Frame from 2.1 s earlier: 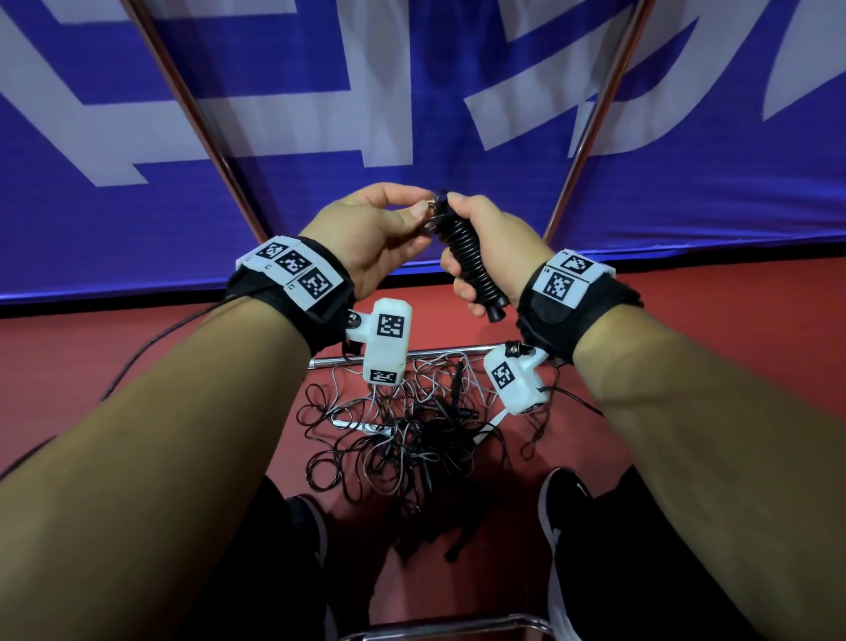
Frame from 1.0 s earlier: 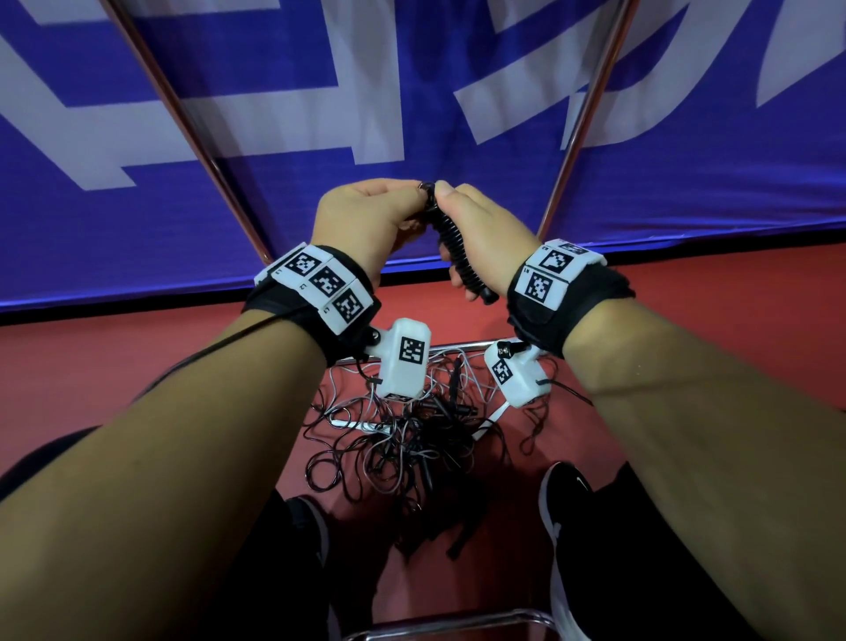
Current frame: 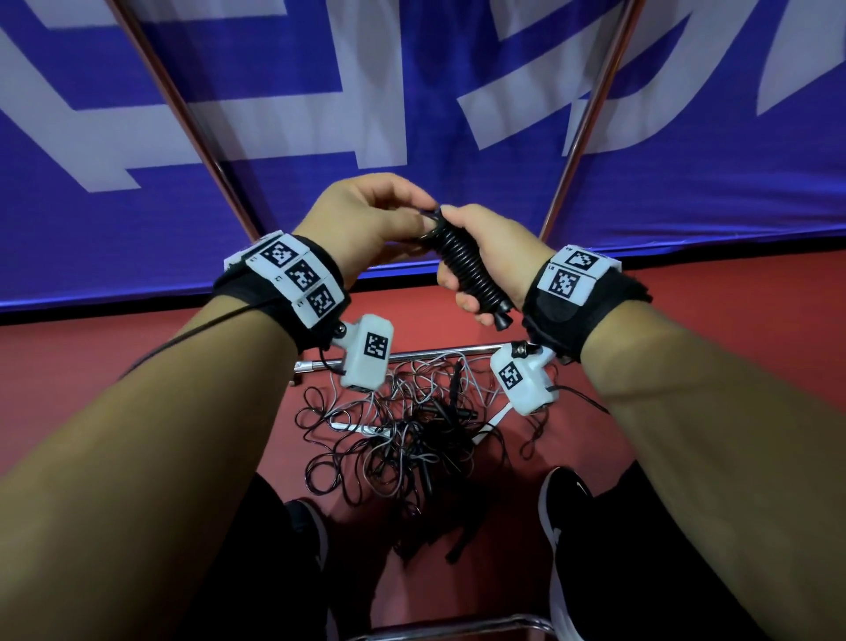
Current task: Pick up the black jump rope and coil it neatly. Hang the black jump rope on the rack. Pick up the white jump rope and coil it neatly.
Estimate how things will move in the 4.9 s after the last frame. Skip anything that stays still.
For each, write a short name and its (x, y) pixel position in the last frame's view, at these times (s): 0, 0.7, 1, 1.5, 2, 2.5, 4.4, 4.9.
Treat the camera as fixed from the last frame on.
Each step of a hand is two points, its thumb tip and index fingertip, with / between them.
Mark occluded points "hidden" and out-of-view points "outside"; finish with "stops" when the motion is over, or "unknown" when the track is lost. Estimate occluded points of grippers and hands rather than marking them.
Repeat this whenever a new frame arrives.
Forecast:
black jump rope: (467, 267) (455, 260) (447, 243) (439, 239) (385, 208) outside hidden hidden
white jump rope with grey cord: (410, 414) (410, 414) (410, 414) (410, 414) (410, 414) (410, 414) (410, 414) (451, 365)
left hand: (428, 231)/(429, 214) (418, 191)/(416, 190) (413, 187)/(420, 179) (402, 178)/(404, 182) (361, 108)/(356, 109) outside (444, 401)/(453, 407) (444, 414)/(451, 418)
right hand: (443, 207)/(434, 253) (425, 223)/(425, 243) (422, 236)/(433, 259) (403, 229)/(434, 256) (386, 147)/(398, 149) outside unknown

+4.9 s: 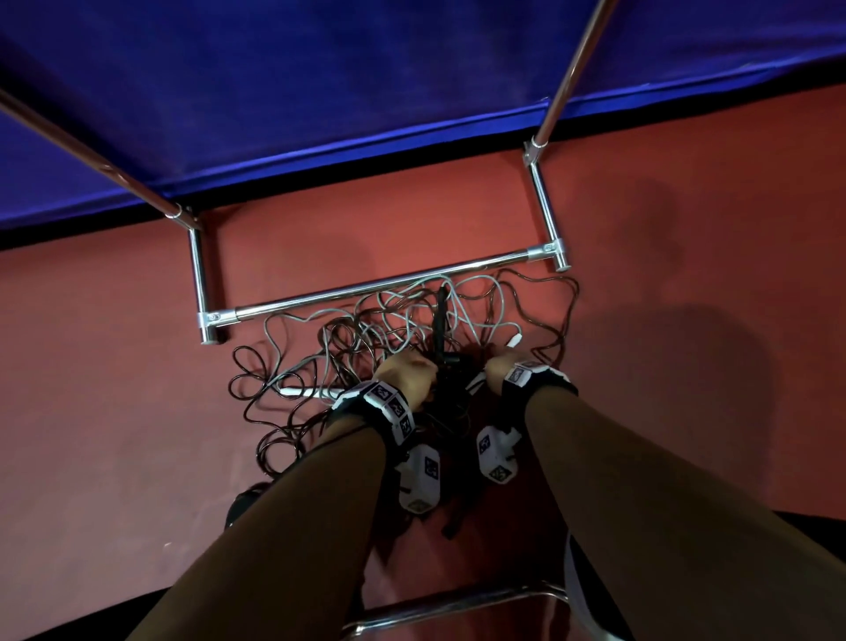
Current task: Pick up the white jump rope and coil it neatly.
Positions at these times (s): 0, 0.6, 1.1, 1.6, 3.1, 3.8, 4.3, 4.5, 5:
white jump rope with grey cord: (389, 600) (491, 333) (490, 362) hidden hidden hidden (383, 190) hidden hidden
left hand: (428, 374)/(437, 381) (426, 367)/(439, 366) (424, 354)/(438, 358) (445, 363)/(433, 284) (217, 179)/(253, 211) unknown

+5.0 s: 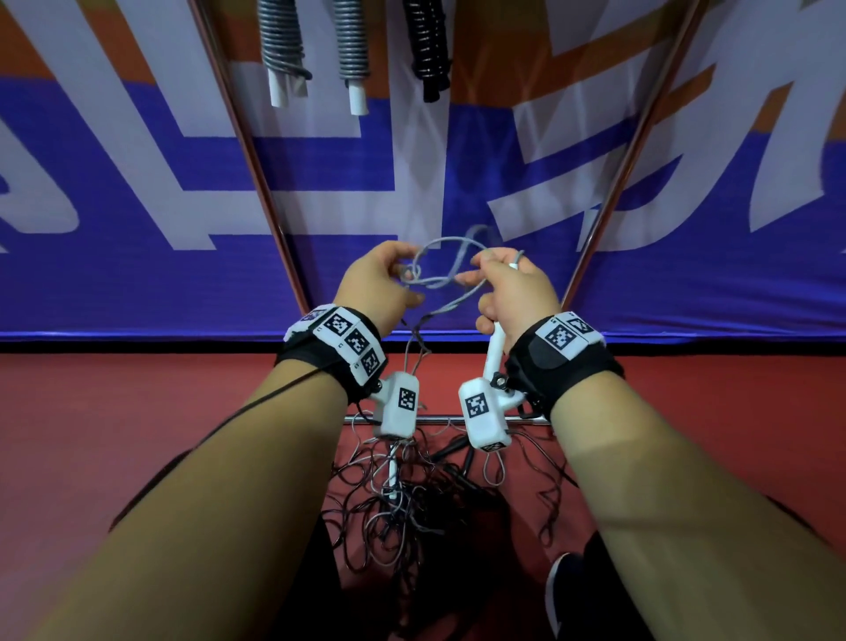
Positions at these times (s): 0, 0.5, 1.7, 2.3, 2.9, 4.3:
white jump rope with grey cord: (498, 324) (498, 329) (418, 300) (427, 318) (435, 305) (443, 313)
left hand: (423, 302)/(425, 258) (414, 298)/(420, 275) (413, 284)/(426, 270) (429, 296)/(438, 284) (435, 284)/(438, 301) (448, 317)/(432, 330)
right hand: (484, 264)/(474, 265) (490, 273)/(487, 282) (467, 301)/(478, 311) (428, 284)/(441, 304) (444, 280)/(458, 313) (462, 311)/(454, 308)

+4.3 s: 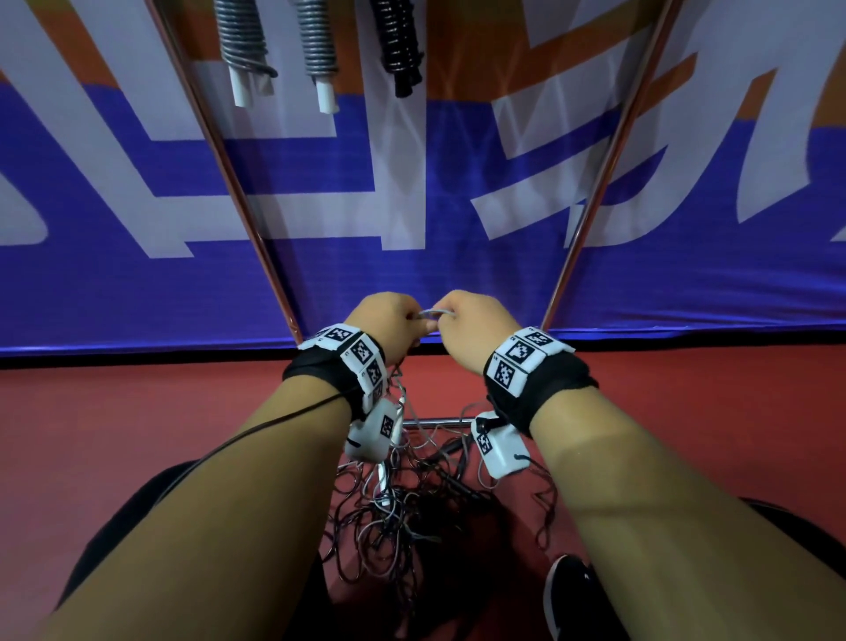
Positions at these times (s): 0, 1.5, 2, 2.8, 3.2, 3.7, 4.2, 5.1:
white jump rope with grey cord: (426, 317) (419, 333) (410, 308) (461, 304) (452, 315) (436, 330) (458, 310) (532, 286)
left hand: (431, 321)/(415, 335) (432, 360)/(411, 357) (436, 342)/(413, 354) (426, 354)/(430, 351) (410, 281)/(420, 292) (395, 237)/(407, 238) (360, 251)/(376, 264) (376, 327)/(369, 333)
right hand: (445, 315)/(437, 312) (436, 287)/(450, 314) (495, 268)/(507, 271) (487, 255)/(477, 268) (445, 333)/(446, 339) (439, 361)/(429, 346) (431, 282)/(426, 291) (544, 234)/(537, 233)

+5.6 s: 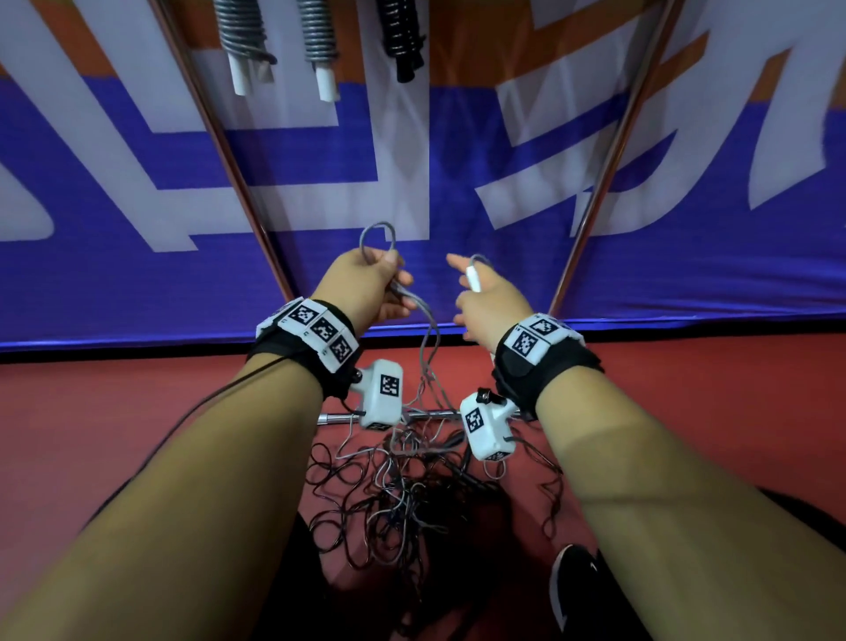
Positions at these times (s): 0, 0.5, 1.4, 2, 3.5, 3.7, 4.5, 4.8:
white jump rope with grey cord: (456, 297) (416, 341) (455, 335) (461, 330) (439, 344) (451, 340) (457, 334) (456, 341)
left hand: (390, 253)/(398, 264) (334, 214)/(347, 224) (424, 336)/(420, 339) (413, 317)/(412, 306) (372, 269)/(376, 249) (375, 256)/(372, 263) (450, 314)/(443, 317) (431, 325)/(449, 323)
right hand: (466, 302)/(444, 255) (403, 367)/(386, 359) (421, 323)/(417, 293) (435, 298)/(431, 282) (416, 356)/(407, 363) (426, 310)/(420, 326) (434, 270)/(436, 313) (425, 290)/(422, 301)

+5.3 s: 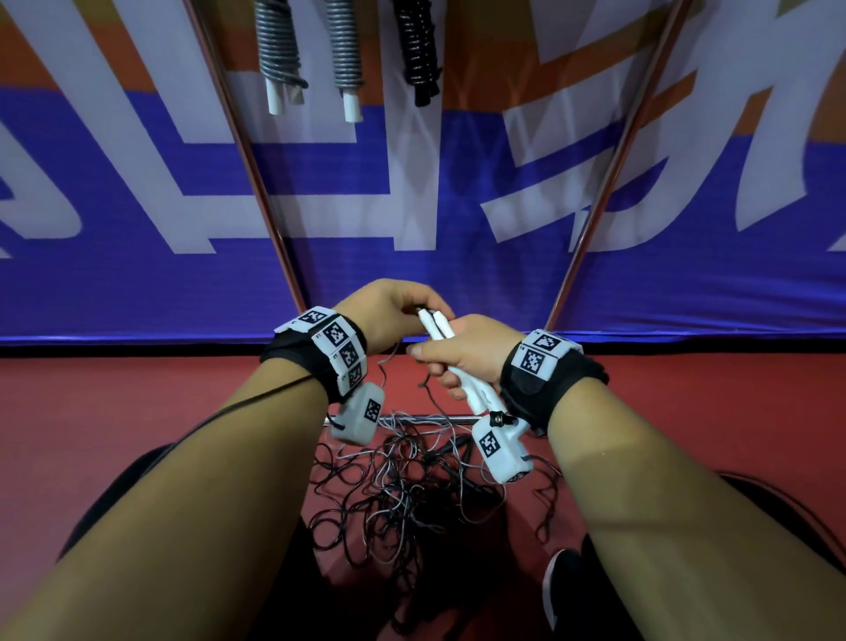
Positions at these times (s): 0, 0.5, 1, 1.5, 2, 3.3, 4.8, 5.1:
white jump rope with grey cord: (452, 354) (434, 298) (456, 273) (471, 265) (467, 270) (448, 280) stops
left hand: (428, 325)/(450, 318) (393, 280)/(414, 278) (418, 297)/(434, 283) (442, 327)/(450, 319) (462, 324)/(463, 316) (428, 261)/(430, 246) (435, 270)/(431, 249) (436, 263)/(424, 241)
right hand: (409, 351)/(427, 361) (438, 332)/(453, 331) (465, 288)/(469, 302) (455, 273)/(468, 294) (424, 283)/(441, 289) (435, 316)/(439, 306) (430, 305)/(441, 312) (426, 300)/(439, 311)

